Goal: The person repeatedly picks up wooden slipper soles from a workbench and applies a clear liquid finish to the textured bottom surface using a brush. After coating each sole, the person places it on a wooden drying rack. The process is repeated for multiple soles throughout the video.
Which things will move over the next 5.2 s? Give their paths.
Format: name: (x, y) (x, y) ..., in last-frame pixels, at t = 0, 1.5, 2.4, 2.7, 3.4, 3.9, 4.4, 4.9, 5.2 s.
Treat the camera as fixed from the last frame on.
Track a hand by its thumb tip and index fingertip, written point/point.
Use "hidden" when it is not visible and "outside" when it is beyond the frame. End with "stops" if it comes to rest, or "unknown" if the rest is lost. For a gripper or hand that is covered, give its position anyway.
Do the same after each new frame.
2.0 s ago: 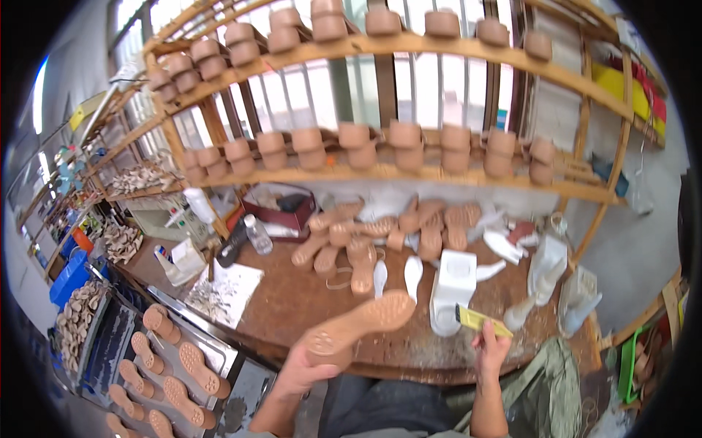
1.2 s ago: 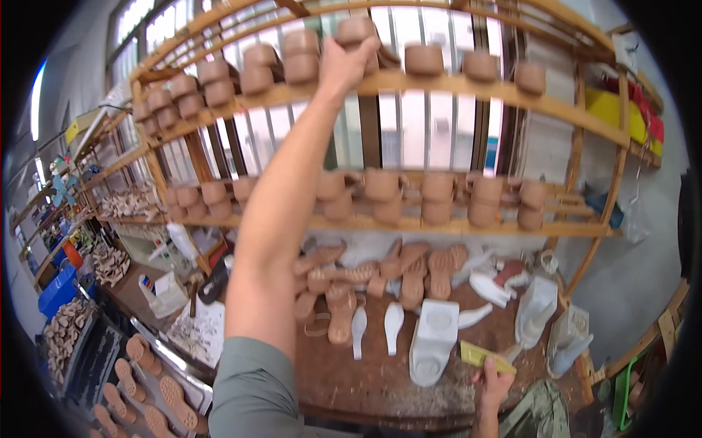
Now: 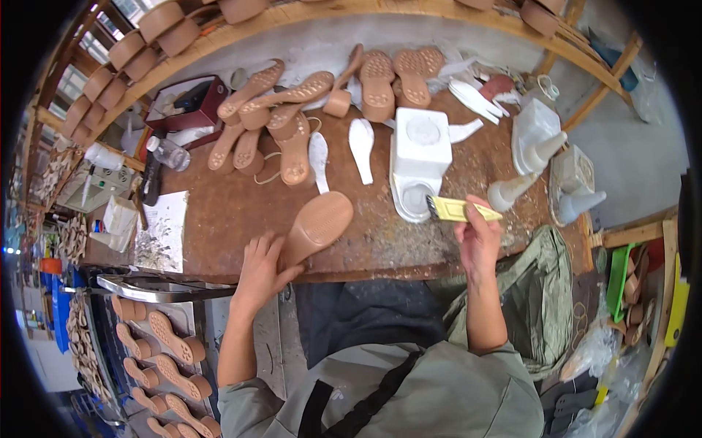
tan heeled slipper sole: (310, 233) (354, 253) (367, 277) (374, 295) (373, 294) (368, 303) (369, 299) (365, 265) (352, 230)
yellow-handled brush: (462, 209) (435, 208) (432, 251) (458, 226) (426, 321) (403, 347) (390, 377) (394, 331) (445, 209)
left hand: (297, 269)/(283, 235) (366, 304)/(320, 254) (292, 313)/(366, 285) (294, 333)/(374, 302) (302, 343)/(359, 303) (288, 340)/(352, 302) (300, 324)/(367, 298) (331, 319)/(327, 259) (375, 270)/(316, 242)
right hand: (471, 206)/(467, 196) (434, 207)/(433, 203) (430, 251)/(434, 240) (466, 221)/(463, 208) (426, 322)/(432, 310) (402, 350)/(408, 340) (393, 381)/(395, 370) (396, 335)/(391, 323) (445, 209)/(444, 205)

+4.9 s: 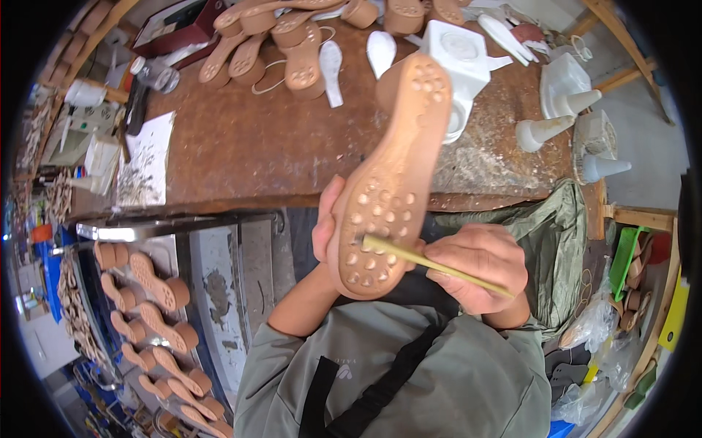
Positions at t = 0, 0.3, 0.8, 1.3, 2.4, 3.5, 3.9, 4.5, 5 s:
tan heeled slipper sole: (395, 175) (371, 140) (371, 138) (384, 131) (416, 229) (437, 292) (434, 279) (378, 261) (377, 264)
yellow-handled brush: (433, 264) (479, 132) (466, 129) (459, 168) (412, 337) (453, 349) (476, 315) (431, 227) (420, 266)
left hand: (349, 244)/(342, 169) (395, 191)/(328, 149) (389, 196)/(329, 154) (412, 196)/(344, 159) (428, 307)/(323, 243) (404, 359)/(414, 255) (407, 340)/(412, 226) (288, 233)/(381, 164) (294, 220)/(402, 169)
right hand: (434, 269)/(431, 252) (479, 131)/(476, 127) (465, 127)/(463, 124) (463, 167)/(461, 154) (412, 339)/(418, 327) (461, 350)/(457, 345) (484, 316)/(484, 305) (429, 229)/(436, 213) (419, 270)/(426, 253)

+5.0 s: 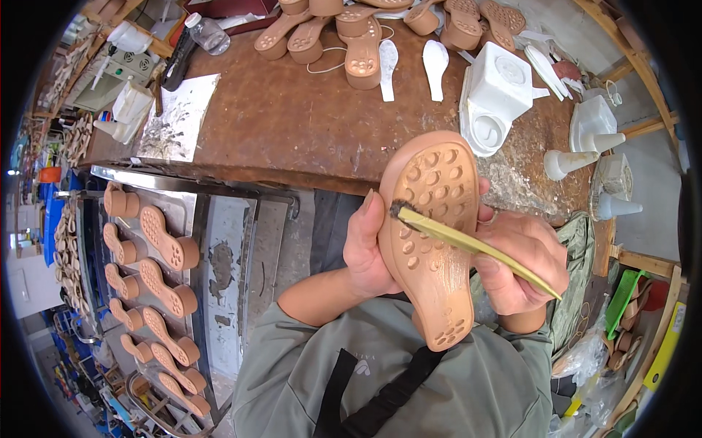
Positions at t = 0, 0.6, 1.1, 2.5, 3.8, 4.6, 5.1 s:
tan heeled slipper sole: (432, 241) (435, 237) (423, 234) (445, 177) (457, 202) (447, 230) (453, 255)
yellow-handled brush: (474, 246) (470, 289) (468, 249) (517, 169) (494, 285) (464, 345) (459, 357)
left hand: (366, 182)/(463, 161) (360, 176)/(462, 159) (369, 174)/(442, 168) (416, 178)/(443, 176) (419, 223)/(453, 191) (417, 204)/(460, 196) (439, 224)/(475, 235)
right hand: (470, 251)/(484, 233) (471, 294)/(480, 276) (468, 258)/(474, 242) (524, 166)/(519, 160) (494, 290)/(503, 275) (460, 347)/(471, 335) (460, 357)/(463, 350)

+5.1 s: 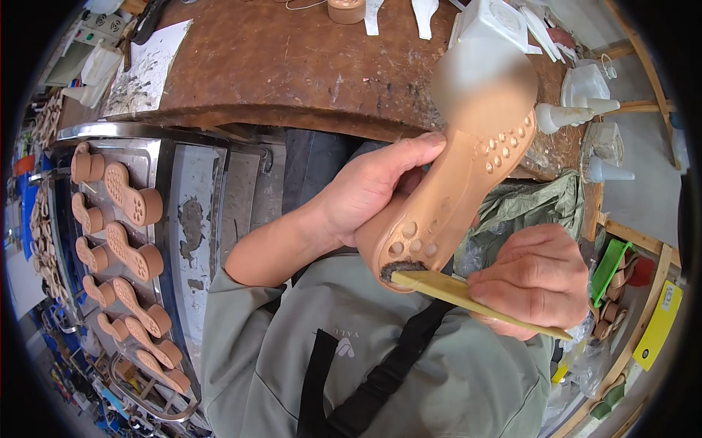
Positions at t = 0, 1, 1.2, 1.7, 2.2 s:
tan heeled slipper sole: (452, 181) (440, 223) (442, 220) (457, 147) (396, 107)
yellow-handled brush: (474, 299) (497, 279) (515, 258) (535, 186) (480, 129)
left hand: (436, 140)/(475, 161) (452, 175)/(478, 189) (451, 175)/(473, 186) (424, 137)/(450, 132) (352, 97)/(400, 104)
right hand: (473, 301)/(480, 288) (494, 275)/(490, 266) (511, 265)/(501, 249) (535, 188)/(535, 177) (481, 131)/(482, 117)

